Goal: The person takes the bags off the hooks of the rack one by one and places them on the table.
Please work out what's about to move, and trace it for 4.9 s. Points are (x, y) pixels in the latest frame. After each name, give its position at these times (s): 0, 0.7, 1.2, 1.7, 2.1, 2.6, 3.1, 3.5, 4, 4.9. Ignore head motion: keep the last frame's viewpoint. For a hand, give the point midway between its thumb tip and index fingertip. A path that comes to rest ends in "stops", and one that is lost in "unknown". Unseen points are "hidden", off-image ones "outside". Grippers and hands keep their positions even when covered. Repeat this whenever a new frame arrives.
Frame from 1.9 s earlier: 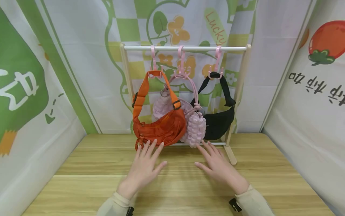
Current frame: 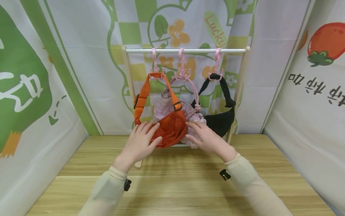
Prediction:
left hand: (156, 130) (155, 123) (155, 118) (154, 113) (152, 108) (150, 101) (148, 93) (146, 87) (144, 79) (143, 62)
right hand: (182, 130) (177, 123) (176, 118) (175, 112) (173, 108) (173, 106) (171, 102) (170, 100) (168, 96) (166, 92)

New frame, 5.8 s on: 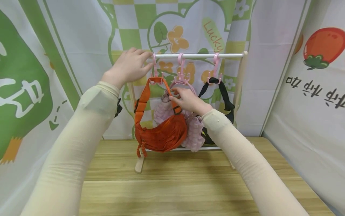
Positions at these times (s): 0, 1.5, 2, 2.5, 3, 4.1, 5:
orange waist bag: (163, 136) (163, 136) (163, 136) (166, 135) (167, 134) (169, 129) (173, 125)
right hand: (166, 94) (164, 96) (166, 95) (166, 90) (166, 84) (166, 75) (165, 68)

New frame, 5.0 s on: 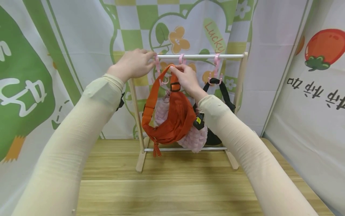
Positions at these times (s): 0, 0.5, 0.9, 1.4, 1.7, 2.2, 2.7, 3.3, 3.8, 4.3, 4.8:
orange waist bag: (174, 125) (175, 122) (175, 121) (177, 122) (179, 125) (181, 126) (182, 128) (183, 130) (183, 131) (183, 132) (184, 135)
left hand: (154, 59) (154, 59) (154, 59) (153, 60) (153, 60) (150, 63) (148, 71) (154, 85) (157, 93) (162, 105) (160, 111)
right hand: (166, 68) (168, 64) (168, 61) (168, 62) (169, 64) (173, 65) (174, 66) (175, 69) (175, 70) (175, 71) (178, 73)

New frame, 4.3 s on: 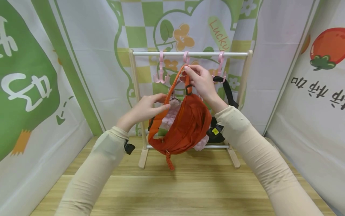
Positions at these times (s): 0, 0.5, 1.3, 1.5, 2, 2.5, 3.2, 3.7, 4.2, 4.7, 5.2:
orange waist bag: (187, 130) (187, 133) (183, 135) (182, 136) (180, 137) (177, 138) (172, 140) (172, 142) (170, 143) stops
left hand: (166, 102) (164, 109) (157, 111) (155, 110) (151, 107) (148, 105) (142, 103) (140, 106) (139, 108) (138, 111) (137, 114)
right hand: (180, 69) (182, 71) (185, 74) (186, 75) (188, 80) (190, 86) (189, 95) (189, 99) (187, 104) (188, 110) (189, 112)

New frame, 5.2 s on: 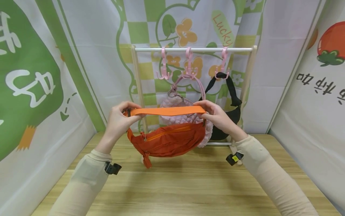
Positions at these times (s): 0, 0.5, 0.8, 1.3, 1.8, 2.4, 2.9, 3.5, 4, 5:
orange waist bag: (170, 140) (170, 139) (169, 140) (169, 142) (170, 141) (167, 140) (167, 141) (166, 140) (165, 139) (162, 146)
left hand: (139, 111) (138, 112) (136, 112) (134, 112) (136, 114) (131, 115) (127, 115) (122, 113) (121, 111) (119, 121)
right hand: (191, 109) (193, 109) (194, 109) (195, 109) (198, 108) (199, 109) (200, 110) (199, 112) (200, 115) (200, 118)

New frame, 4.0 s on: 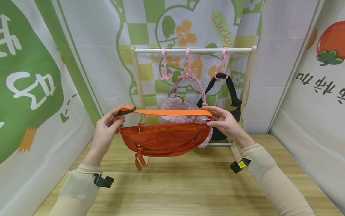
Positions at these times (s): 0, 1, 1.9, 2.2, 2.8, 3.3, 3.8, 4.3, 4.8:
orange waist bag: (165, 140) (163, 147) (155, 158) (153, 163) (151, 168) (149, 172) (148, 175) (147, 178) (149, 181)
left hand: (121, 112) (120, 122) (115, 133) (115, 137) (114, 142) (112, 146) (113, 148) (113, 151) (114, 153)
right hand: (200, 115) (200, 118) (190, 129) (188, 133) (184, 138) (182, 141) (181, 144) (181, 148) (181, 150)

